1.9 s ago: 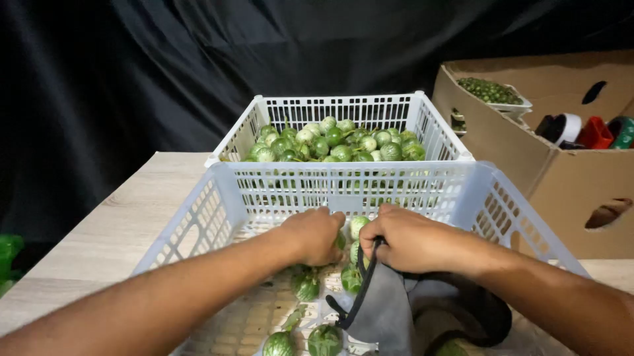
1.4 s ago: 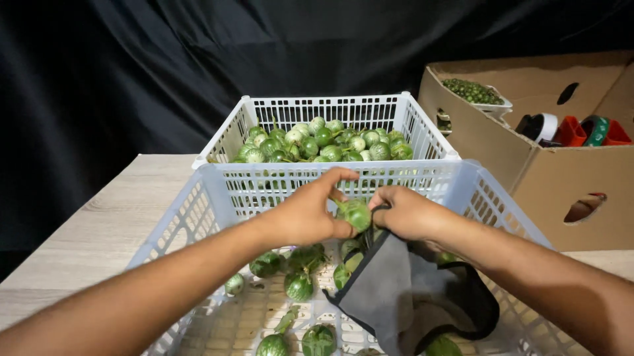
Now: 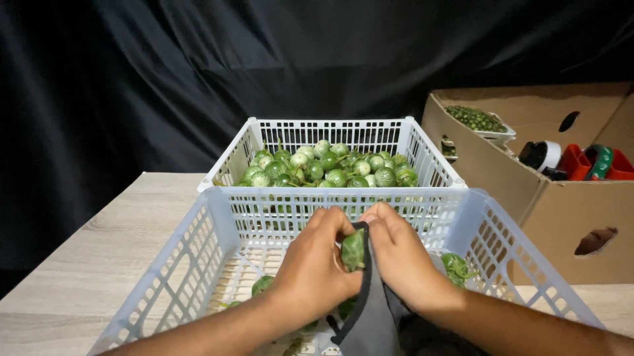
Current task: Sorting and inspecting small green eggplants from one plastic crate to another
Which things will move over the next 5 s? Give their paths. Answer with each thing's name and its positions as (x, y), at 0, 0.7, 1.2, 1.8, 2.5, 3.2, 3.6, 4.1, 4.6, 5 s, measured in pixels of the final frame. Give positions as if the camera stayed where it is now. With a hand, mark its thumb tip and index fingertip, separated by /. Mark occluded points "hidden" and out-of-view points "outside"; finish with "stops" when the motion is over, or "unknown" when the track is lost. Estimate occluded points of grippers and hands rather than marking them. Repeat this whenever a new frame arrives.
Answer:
grey cloth with black trim: (386, 318) (388, 317) (405, 318) (403, 314) (395, 320) (411, 329) (414, 328) (409, 325) (414, 334) (411, 317)
small green eggplant: (353, 249) (354, 255) (367, 259) (378, 273) (367, 251) (366, 262) (368, 261) (360, 258) (361, 260) (368, 248)
left hand: (352, 270)/(347, 247) (360, 276)/(346, 248) (373, 284)/(371, 246) (375, 289)/(381, 256) (360, 275)/(365, 232) (364, 289)/(366, 247) (360, 286)/(378, 240) (360, 283)/(358, 253) (372, 285)/(357, 249) (365, 278)/(374, 234)
right hand: (371, 217)/(362, 227) (357, 222)/(353, 244) (363, 222)/(352, 238) (363, 217)/(363, 243) (371, 218)/(363, 216) (367, 216)/(360, 240) (374, 214)/(364, 225) (362, 213)/(379, 249) (363, 222)/(362, 244) (379, 200)/(374, 218)

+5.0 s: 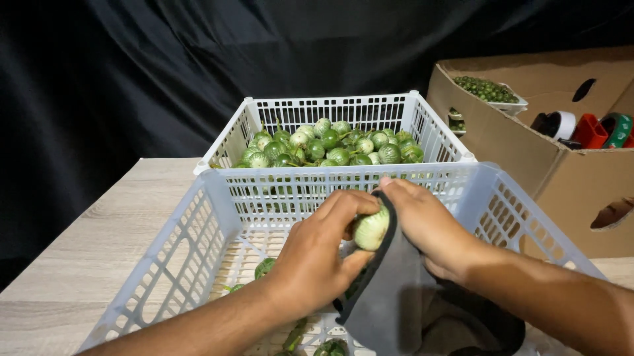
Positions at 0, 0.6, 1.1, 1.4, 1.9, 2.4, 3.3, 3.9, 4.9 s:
grey cloth with black trim: (416, 297) (428, 308) (427, 295) (421, 304) (417, 293) (422, 294) (416, 301) (432, 308) (416, 309)
small green eggplant: (371, 227) (398, 255) (383, 246) (367, 241) (355, 228) (356, 227) (364, 228) (393, 248) (325, 194)
left hand: (368, 258)/(376, 213) (407, 275)/(385, 230) (393, 270)/(371, 232) (375, 260)/(357, 231) (365, 241)/(358, 218) (364, 242)/(361, 218) (369, 253)/(363, 216) (396, 274)/(399, 237) (336, 210)/(312, 185)
right hand: (382, 178)/(376, 197) (373, 173)/(406, 201) (420, 146)/(388, 185) (372, 183)/(348, 197) (362, 212)/(340, 191) (361, 199)/(336, 199) (368, 191)/(340, 198) (367, 199)/(363, 219) (352, 202)/(324, 232)

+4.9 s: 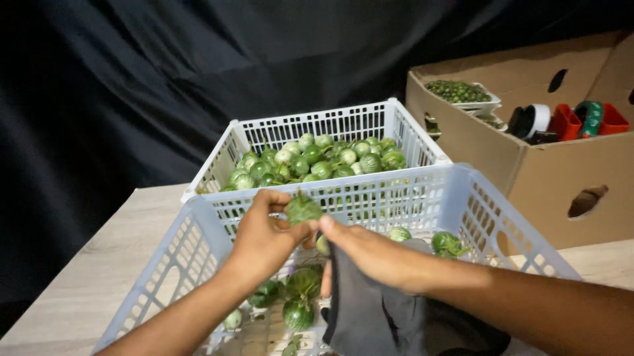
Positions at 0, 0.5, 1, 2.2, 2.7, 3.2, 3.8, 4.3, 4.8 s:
grey cloth with black trim: (396, 316) (417, 270) (412, 269) (412, 316) (405, 312) (405, 302) (384, 303) (369, 313) (372, 317)
small green eggplant: (303, 211) (339, 169) (370, 126) (369, 136) stops
small green eggplant: (302, 284) (302, 284) (302, 284) (302, 284) (310, 275) (325, 248) (319, 240) (318, 241) (325, 251)
left hand: (315, 225)/(292, 203) (352, 180)/(328, 163) (377, 139)/(368, 118) (332, 221)/(336, 207) (323, 288)/(304, 270) (336, 276)/(332, 234) (341, 253)/(337, 232) (321, 255)/(326, 240) (324, 256)/(323, 249)
right hand: (324, 217)/(305, 247) (323, 334)/(344, 324) (308, 303)/(323, 303) (352, 260)/(350, 254) (369, 238)/(361, 227) (370, 212)/(380, 218) (338, 226)/(329, 233) (315, 251)/(329, 197) (324, 231)/(321, 217)

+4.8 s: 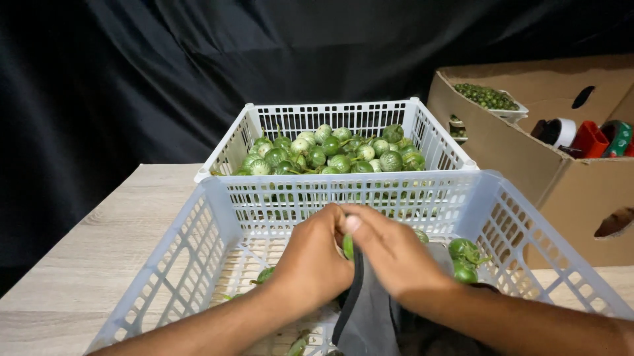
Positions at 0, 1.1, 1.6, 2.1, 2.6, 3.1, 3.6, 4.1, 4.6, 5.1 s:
grey cloth with black trim: (391, 318) (408, 315) (388, 319) (407, 313) (418, 310) (396, 319) (405, 318) (423, 309) (423, 310) (416, 313)
small green eggplant: (348, 246) (378, 260) (357, 249) (369, 264) (383, 266) (358, 250) (364, 254) (379, 255) (385, 248) (361, 236)
left hand: (342, 251)/(342, 244) (380, 282)/(379, 242) (354, 267)/(340, 271) (357, 284)/(373, 240) (376, 288)/(394, 247) (354, 266)/(359, 259) (357, 275)/(368, 243) (381, 270)/(387, 232) (390, 276)/(383, 227) (367, 259)/(368, 222)
right hand: (349, 226)/(344, 211) (366, 216)/(361, 229) (367, 215)/(344, 222) (369, 214)/(357, 231) (373, 206)/(364, 224) (360, 215)/(345, 228) (367, 209)/(366, 233) (376, 198)/(366, 208) (376, 190)/(382, 215) (375, 191)/(365, 190)

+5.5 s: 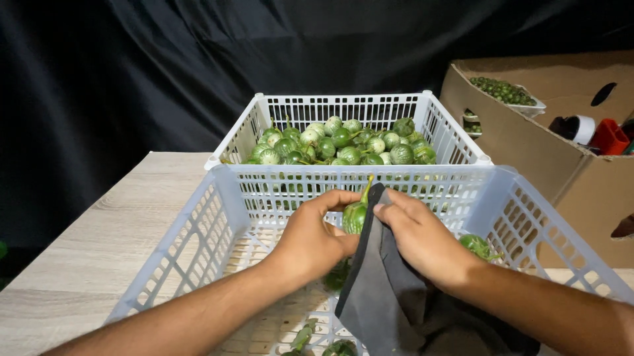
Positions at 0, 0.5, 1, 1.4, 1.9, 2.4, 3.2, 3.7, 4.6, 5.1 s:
grey cloth with black trim: (406, 302) (409, 304) (433, 307) (424, 301) (416, 308) (423, 302) (409, 313) (435, 307) (409, 311) (431, 284)
small green eggplant: (357, 218) (360, 220) (385, 240) (370, 219) (362, 223) (375, 221) (362, 232) (400, 230) (350, 185) (399, 130)
left hand: (366, 240)/(363, 199) (365, 244)/(365, 206) (380, 265)/(401, 220) (378, 236)/(379, 194) (365, 243)/(368, 217) (368, 248)/(378, 198) (349, 254)/(358, 216) (402, 259)/(405, 204) (354, 204)/(341, 171) (394, 148)/(395, 115)
right hand: (380, 212)/(367, 209) (381, 195)/(388, 182) (384, 203)/(377, 207) (390, 185)/(398, 179) (375, 197)/(357, 196) (387, 187)/(394, 180) (368, 206)/(376, 220) (384, 188)/(374, 200) (345, 228)/(335, 261) (326, 291)/(354, 299)

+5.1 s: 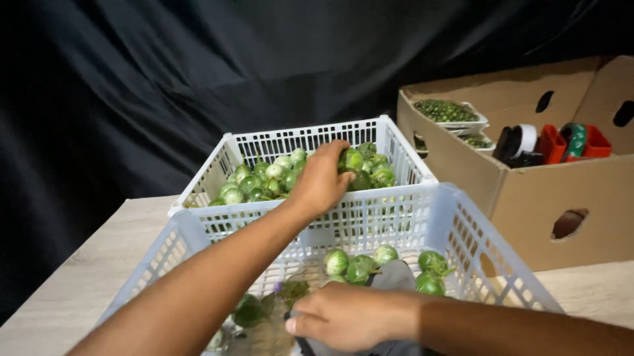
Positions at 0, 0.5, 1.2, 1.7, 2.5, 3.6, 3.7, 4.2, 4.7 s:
grey cloth with black trim: (391, 307) (398, 285) (382, 341) (372, 347) (372, 329) (357, 338) (358, 339) (346, 348) (371, 337)
small green eggplant: (351, 160) (356, 153) (365, 155) stops
small green eggplant: (248, 311) (248, 311) (248, 311) (265, 298) (296, 276) (311, 280) (314, 281) (300, 277) (326, 297)
left hand: (351, 176)/(349, 146) (356, 158)/(354, 139) (283, 203)/(282, 196) (252, 320)/(260, 294) (311, 298)/(307, 261) (319, 300)/(321, 262) (321, 302)/(323, 267) (316, 293)/(305, 277) (336, 322)/(330, 282)
right hand: (289, 326)/(319, 331) (297, 335)/(326, 345) (306, 323)/(336, 323) (309, 323)/(339, 317) (337, 243)/(327, 237) (323, 242)/(305, 236) (325, 242)/(306, 236) (309, 270)/(297, 239) (336, 244)/(336, 261)

